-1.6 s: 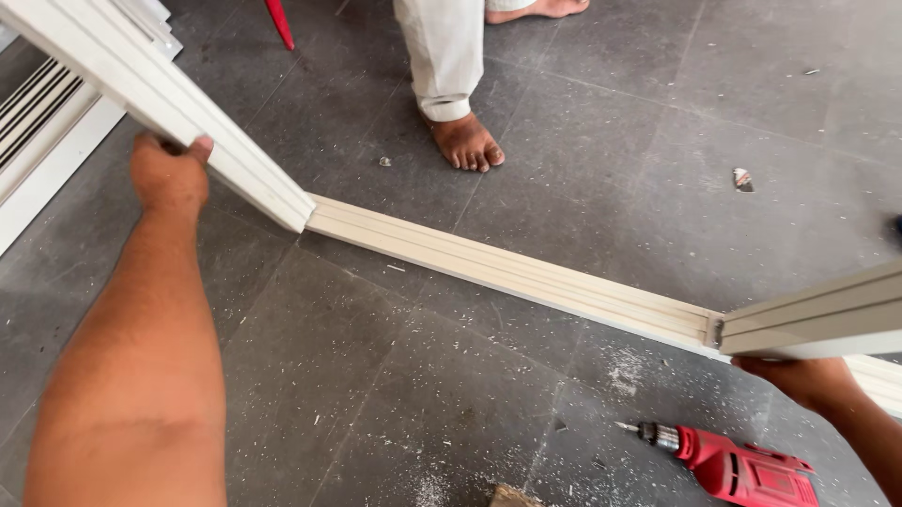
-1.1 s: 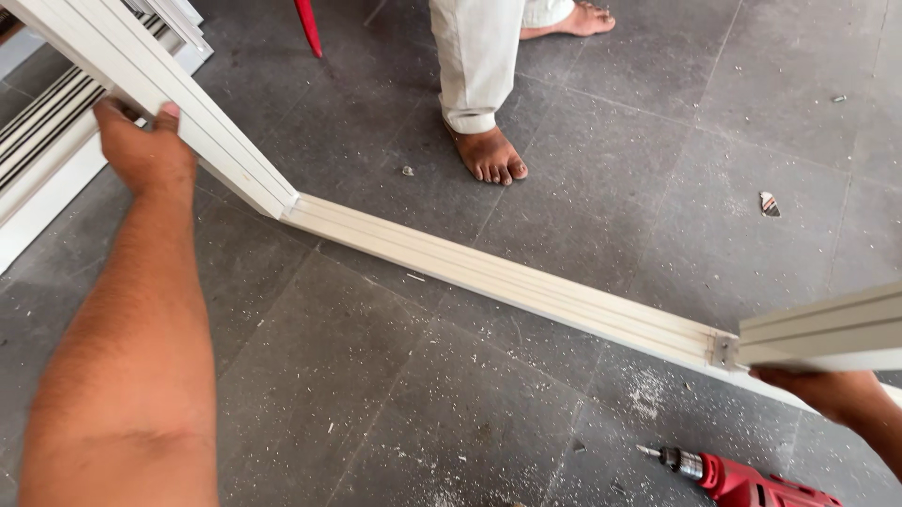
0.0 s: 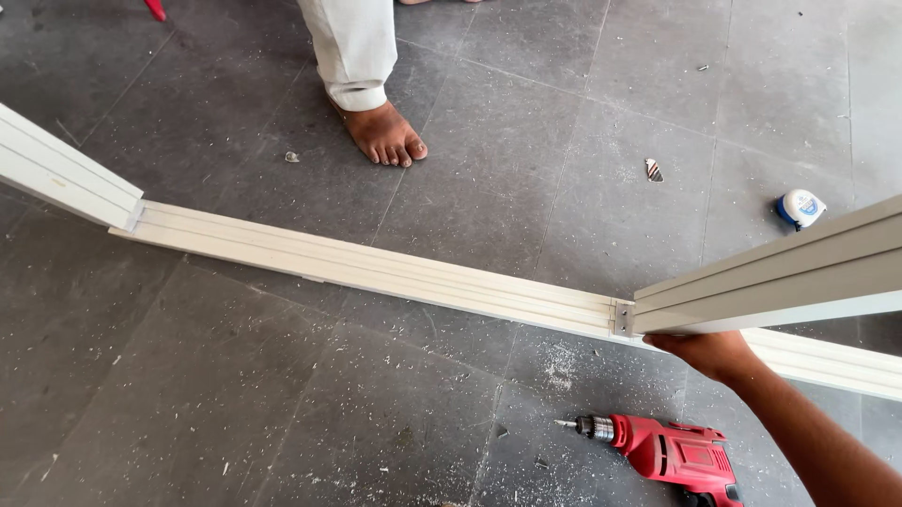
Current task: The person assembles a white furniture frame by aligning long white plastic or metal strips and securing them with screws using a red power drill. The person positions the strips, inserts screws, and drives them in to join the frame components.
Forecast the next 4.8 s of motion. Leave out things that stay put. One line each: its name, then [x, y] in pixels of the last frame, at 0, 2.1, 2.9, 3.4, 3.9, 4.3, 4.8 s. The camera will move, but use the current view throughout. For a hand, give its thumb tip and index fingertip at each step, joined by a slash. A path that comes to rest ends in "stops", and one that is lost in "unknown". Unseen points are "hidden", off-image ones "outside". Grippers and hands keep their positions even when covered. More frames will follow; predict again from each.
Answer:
white grooved frame post: [782, 279] [882, 216] [741, 178] [598, 116] [537, 221] [536, 222] [547, 247]
right hand: [641, 338]/[646, 313] [617, 343]/[621, 311] [620, 350]/[626, 321] [875, 361]/[846, 320] outside outside outside

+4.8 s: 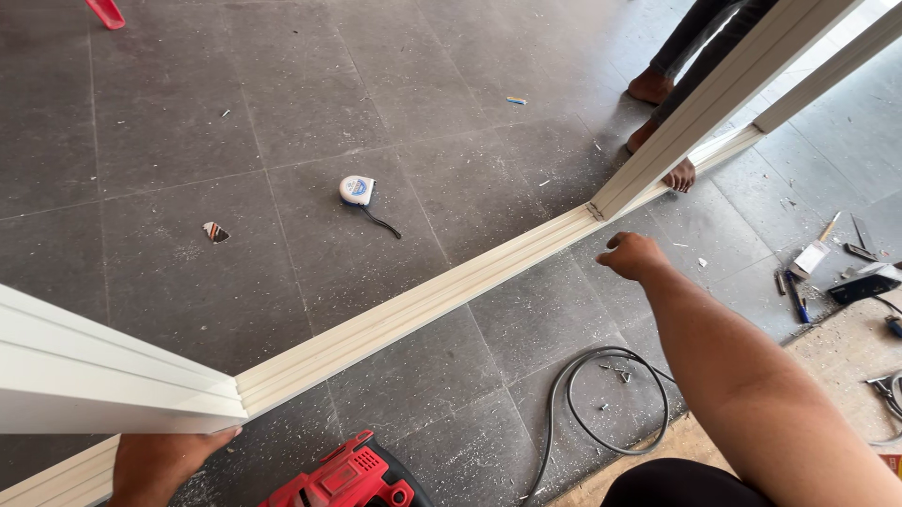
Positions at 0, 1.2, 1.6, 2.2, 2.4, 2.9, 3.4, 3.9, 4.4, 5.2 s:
white grooved frame post: [106, 373] outside [26, 270] [64, 296] [64, 308] outside [38, 371] [9, 366] stops
left hand: [248, 423]/[228, 399] [242, 429]/[216, 394] [254, 425]/[215, 395] [252, 424]/[208, 377] [251, 423]/[207, 374] [247, 428]/[220, 399] [245, 426]/[215, 395] outside outside outside
right hand: [588, 259]/[604, 242] [311, 378]/[280, 339] [290, 300]/[277, 298] [209, 353]/[198, 355] [245, 342]/[255, 322] [411, 341]/[408, 328] [439, 365]/[440, 351] [405, 388]/[400, 375] [388, 398]/[384, 388] [378, 436]/[384, 436]

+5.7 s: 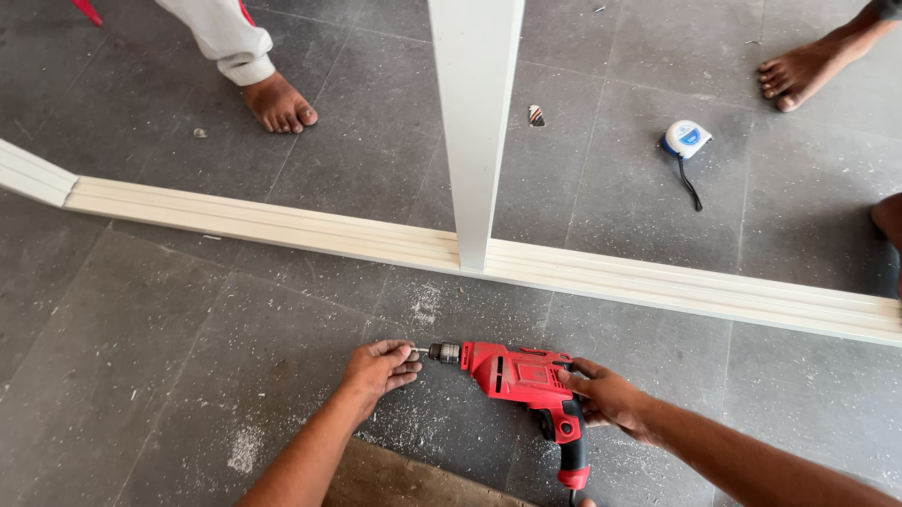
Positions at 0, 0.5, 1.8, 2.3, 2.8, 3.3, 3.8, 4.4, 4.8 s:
red power drill: [524, 377] [617, 350] [629, 360] [631, 353] [683, 329] [635, 262] [616, 276] [610, 281] [608, 275]
white grooved frame post: [475, 127] [475, 127] [413, 131] [397, 146] [386, 183] [404, 198] [429, 208] [459, 193] [453, 199]
left hand: [407, 348]/[415, 348] [498, 341]/[502, 340] [470, 292]/[471, 267] [466, 295]/[467, 270] [467, 292]/[465, 266] [464, 302]/[460, 276] [466, 301]/[465, 264] [465, 297]/[472, 249] [467, 293]/[473, 250]
right hand: [562, 372]/[570, 365] [654, 334]/[649, 335] [564, 269]/[566, 255] [671, 351]/[651, 384] [721, 367]/[672, 349] [676, 313]/[634, 304] [653, 323]/[616, 320] [633, 317]/[613, 331] [635, 316]/[610, 319]

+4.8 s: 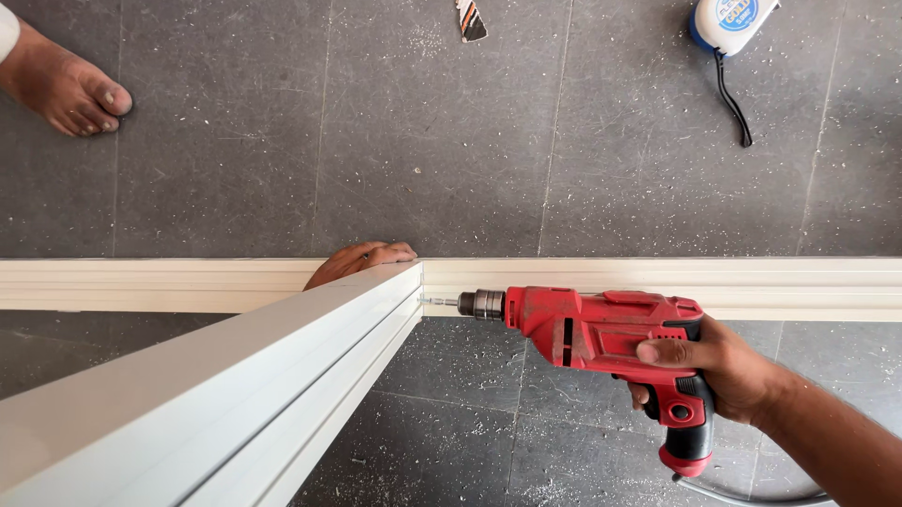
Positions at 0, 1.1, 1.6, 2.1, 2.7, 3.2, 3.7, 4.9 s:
red power drill: [598, 332] [548, 322] [545, 339] [563, 441] [553, 472] [564, 503] [611, 432] [569, 305]
white grooved frame post: [261, 387] [212, 385] [135, 348] [266, 201] [266, 201] [266, 201] [266, 201] [240, 365]
left hand: [413, 320]/[407, 260] [393, 305]/[389, 255] [396, 300]/[388, 249] [368, 420]/[354, 391] [378, 359]/[379, 342] [392, 361]/[398, 347] [386, 326]/[321, 268] [401, 314]/[383, 258]
right hand: [642, 350]/[607, 323] [591, 356]/[561, 297] [589, 320]/[570, 317] [614, 382]/[584, 357] [599, 408]/[568, 377] [602, 443]/[568, 362] [653, 401]/[611, 345] [639, 316]/[602, 317]

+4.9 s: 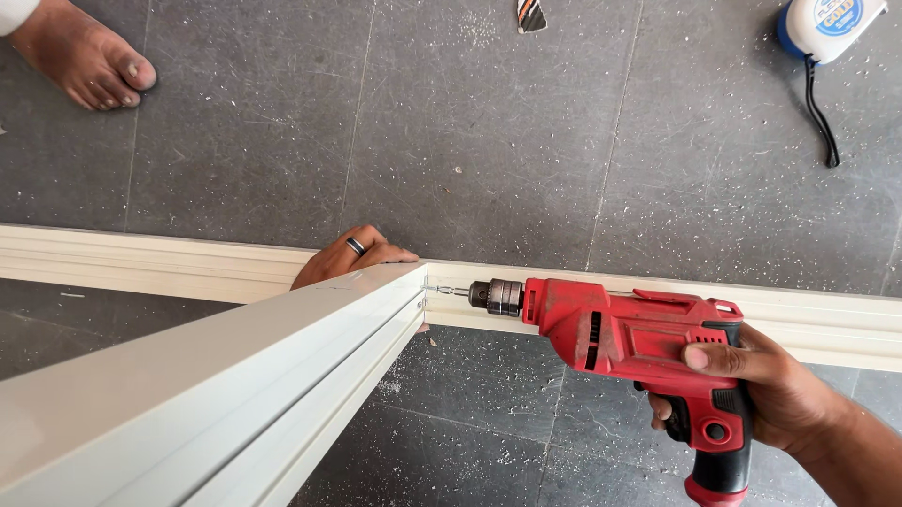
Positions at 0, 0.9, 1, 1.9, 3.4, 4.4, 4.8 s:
red power drill: [627, 338] [622, 326] [618, 325] [598, 304] outside outside outside
white grooved frame post: [254, 387] [273, 370] [274, 368] [275, 358] outside stops
left hand: [428, 329]/[412, 266] [425, 323]/[407, 259] [427, 327]/[408, 261] [422, 326]/[406, 260] outside [617, 439]/[607, 402] [687, 463]/[710, 471]
right hand: [696, 352]/[647, 347] [698, 350]/[651, 349] [698, 353]/[655, 350] [677, 351]/[639, 311] outside/[706, 496] outside outside

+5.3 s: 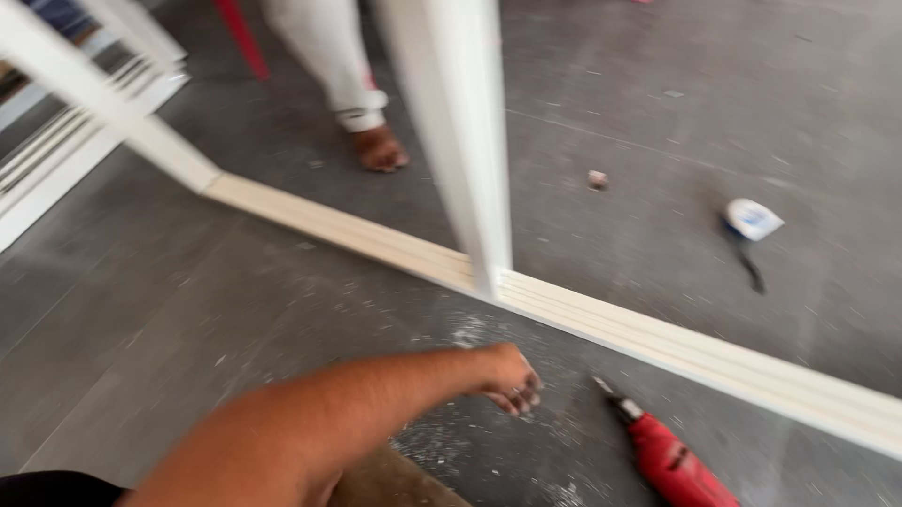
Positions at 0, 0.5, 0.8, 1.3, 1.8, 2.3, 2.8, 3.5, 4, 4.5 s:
red power drill: [684, 472] [405, 309] [116, 244] [70, 234] [65, 209] [147, 147] [134, 150] [184, 208] [205, 189] [228, 188]
small bunch of metal screws: [475, 414] [304, 340] [227, 307] [162, 289] [82, 290] [144, 226] [201, 222] hidden hidden hidden
left hand: [531, 379]/[536, 389] [252, 292]/[259, 298] [227, 298]/[240, 292] [166, 280]/[179, 274] [82, 280]/[98, 275] [140, 211]/[153, 214] [206, 217]/[215, 218] [229, 241]/[240, 242] [228, 218]/[241, 199] [221, 209]/[235, 191]
right hand: [686, 444]/[695, 459] [536, 296]/[530, 306] [300, 239]/[314, 257] [221, 240]/[241, 253] [165, 206]/[189, 219] [231, 155]/[247, 163] [255, 211]/[267, 222] [288, 264]/[289, 280] [307, 249]/[313, 261] [316, 250]/[323, 265]

